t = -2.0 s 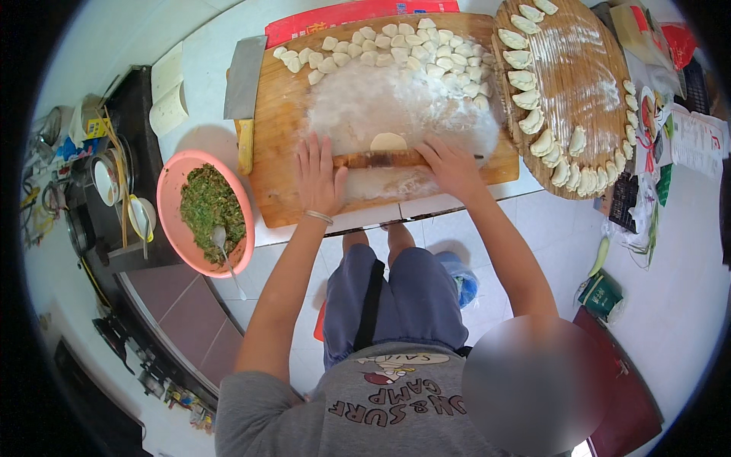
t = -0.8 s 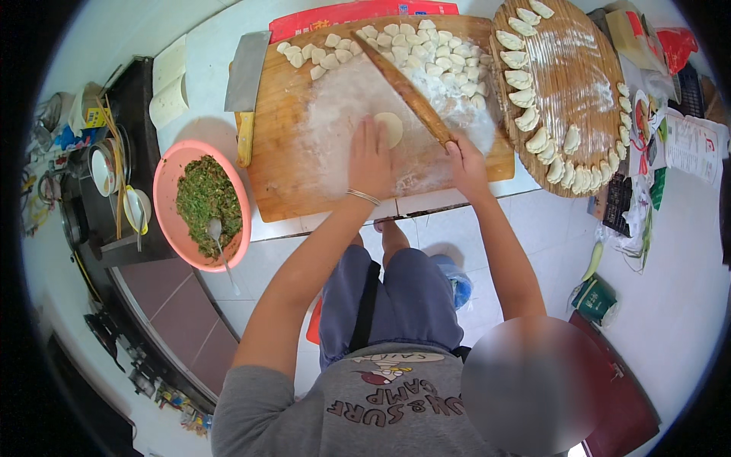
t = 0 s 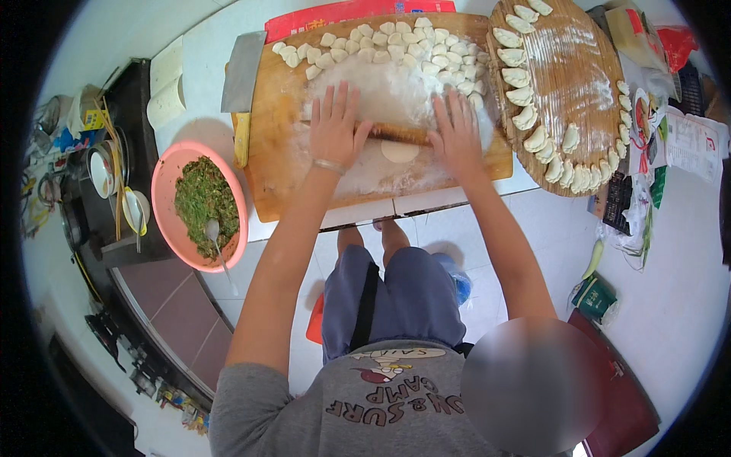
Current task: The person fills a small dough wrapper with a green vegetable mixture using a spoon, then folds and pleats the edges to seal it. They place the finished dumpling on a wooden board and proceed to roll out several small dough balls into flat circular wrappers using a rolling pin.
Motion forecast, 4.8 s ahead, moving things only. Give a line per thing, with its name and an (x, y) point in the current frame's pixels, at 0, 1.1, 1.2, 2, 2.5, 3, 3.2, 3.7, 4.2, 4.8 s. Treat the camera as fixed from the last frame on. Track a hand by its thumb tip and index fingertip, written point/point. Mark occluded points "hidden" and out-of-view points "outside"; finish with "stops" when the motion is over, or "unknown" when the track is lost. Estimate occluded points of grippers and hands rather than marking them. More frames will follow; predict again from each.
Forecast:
tapered wooden rolling pin: (396, 133) (399, 146) (388, 168) (415, 111) (384, 133) (383, 132) (391, 113) (408, 91) (413, 87) (418, 91)
round dough wrapper: (400, 146) (400, 146) (400, 146) (379, 139) (382, 138) (382, 138) (382, 137) (323, 128) (266, 122) (266, 122)
small piece of dough: (313, 72) (313, 72) (313, 72) (313, 72) (313, 72) (313, 72) (313, 72) (313, 72) (368, 118) (383, 139)
left hand: (365, 126)/(355, 91) (354, 174)/(350, 142) (352, 189)/(336, 159) (415, 168)/(409, 129) (351, 140)/(332, 109) (364, 145)/(340, 110) (399, 156)/(384, 118) (314, 112)/(292, 91) (362, 125)/(362, 110) (389, 141)/(381, 118)
right hand: (428, 136)/(435, 101) (448, 166)/(453, 148) (439, 172)/(441, 154) (459, 149)/(467, 136) (419, 136)/(422, 107) (430, 146)/(433, 138) (444, 131)/(443, 141) (456, 131)/(452, 145) (460, 131)/(451, 147) (462, 135)/(453, 151)

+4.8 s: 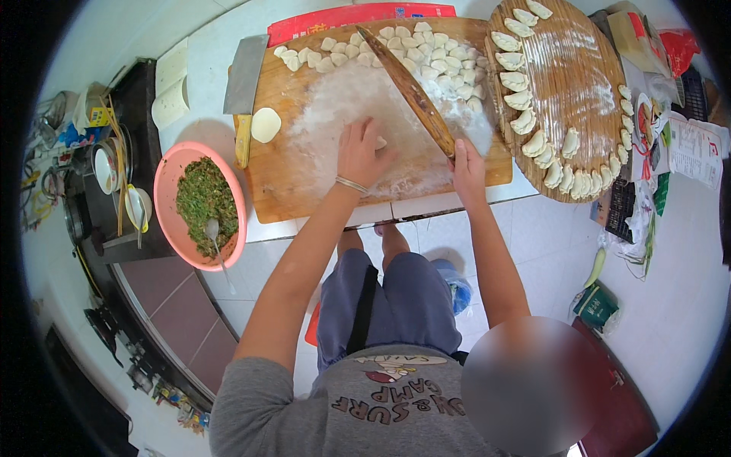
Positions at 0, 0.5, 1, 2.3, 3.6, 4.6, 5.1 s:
tapered wooden rolling pin: (415, 95) (412, 96) (385, 142) (382, 128) (383, 160) (414, 120) (378, 172)
small piece of dough: (379, 143) (381, 142) (379, 151) (399, 144) (381, 156) stops
left hand: (387, 145)/(378, 122) (385, 120)/(361, 93) (357, 166)/(330, 135) (387, 150)/(378, 136) (352, 171)/(338, 137) (352, 163)/(342, 141) (344, 171)/(334, 140)
right hand: (459, 139)/(450, 156) (456, 139)/(454, 146) (429, 159)/(441, 148) (430, 169)/(431, 163) (424, 154)/(423, 122) (450, 161)/(456, 146) (415, 167)/(416, 134)

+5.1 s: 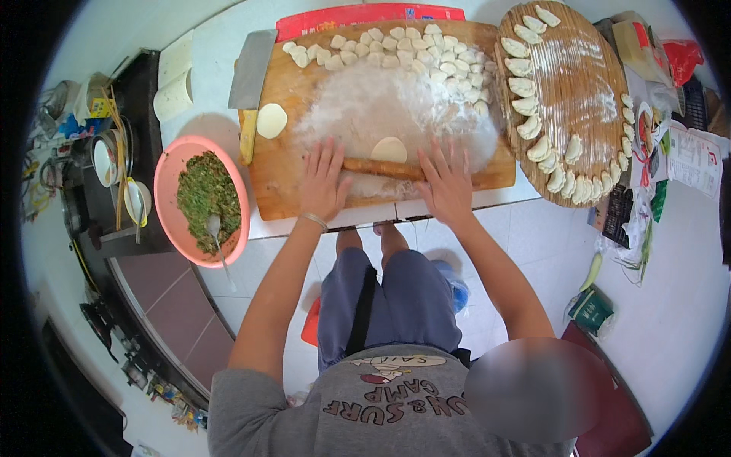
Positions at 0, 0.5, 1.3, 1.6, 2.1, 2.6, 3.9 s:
tapered wooden rolling pin: (386, 169) (391, 140) (470, 110) (466, 106) (435, 120) (397, 129) (407, 137)
small piece of dough: (389, 153) (389, 153) (445, 122) (427, 127) (399, 137) (392, 140) (392, 140)
left hand: (352, 167)/(343, 135) (367, 151)/(359, 126) (430, 118)/(424, 105) (447, 135)/(451, 105) (401, 164)/(387, 126) (364, 136)/(352, 102) (353, 168)/(341, 146)
right hand: (422, 166)/(426, 133) (437, 168)/(442, 151) (475, 172)/(489, 163) (473, 173)/(488, 163) (463, 169)/(474, 154) (425, 141)/(433, 104) (448, 169)/(452, 149)

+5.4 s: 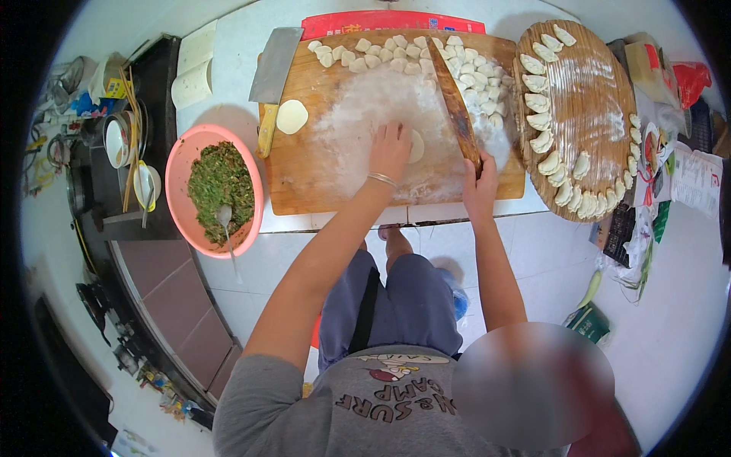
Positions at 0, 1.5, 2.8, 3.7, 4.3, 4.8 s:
tapered wooden rolling pin: (456, 106) (457, 114) (424, 122) (386, 160) stops
small piece of dough: (409, 146) (333, 100) stops
left hand: (406, 146)/(404, 125) (410, 150)/(408, 135) (415, 128)/(408, 116) (389, 153)/(391, 153) stops
right hand: (467, 160)/(476, 153) (468, 172)/(476, 163) (448, 171)/(459, 160) (461, 377)/(461, 371) (460, 377)/(459, 372) (457, 385)/(455, 383)

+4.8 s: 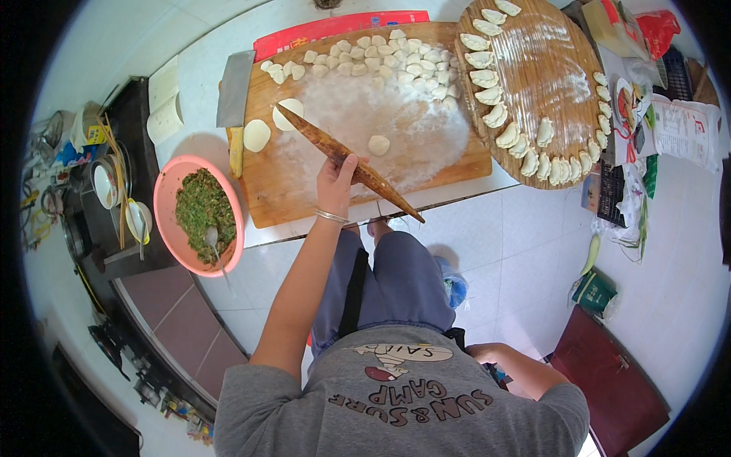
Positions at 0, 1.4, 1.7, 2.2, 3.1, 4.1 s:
tapered wooden rolling pin: (348, 162) (371, 139) (369, 133) (371, 117) (362, 161) (390, 114)
small piece of dough: (378, 145) (378, 145) (378, 145) (378, 145) (378, 145) (390, 165)
left hand: (351, 154)/(352, 154) (342, 144)/(329, 117) (340, 138)/(325, 113) (378, 159)/(358, 140) (340, 164)/(325, 133) (380, 166)/(380, 152)
right hand: (463, 368)/(461, 366) (393, 140)/(390, 115) (388, 131)/(387, 100) (406, 152)/(410, 136) (393, 156)/(388, 128) (424, 152)/(425, 150)

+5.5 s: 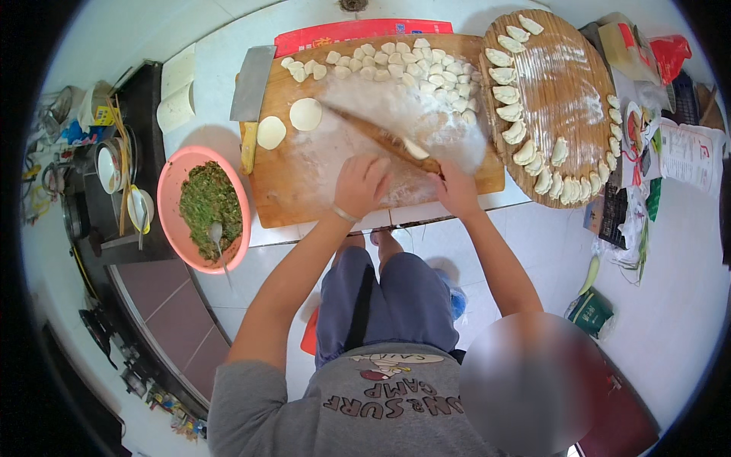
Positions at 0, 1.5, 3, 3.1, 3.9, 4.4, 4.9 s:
tapered wooden rolling pin: (386, 139) (381, 167) (412, 96) (412, 105) (375, 172) (423, 97) (425, 104)
left hand: (383, 177)/(381, 157) (340, 171)/(324, 150) (401, 180)/(409, 144) (382, 188)/(396, 151) (343, 185)/(328, 153) (386, 173)/(385, 144) (325, 98)/(319, 76)
right hand: (429, 176)/(432, 166) (418, 183)/(426, 165) (442, 138)/(448, 130) (444, 143)/(450, 133) (410, 182)/(409, 161) (448, 147)/(448, 141) (447, 156)/(447, 151)

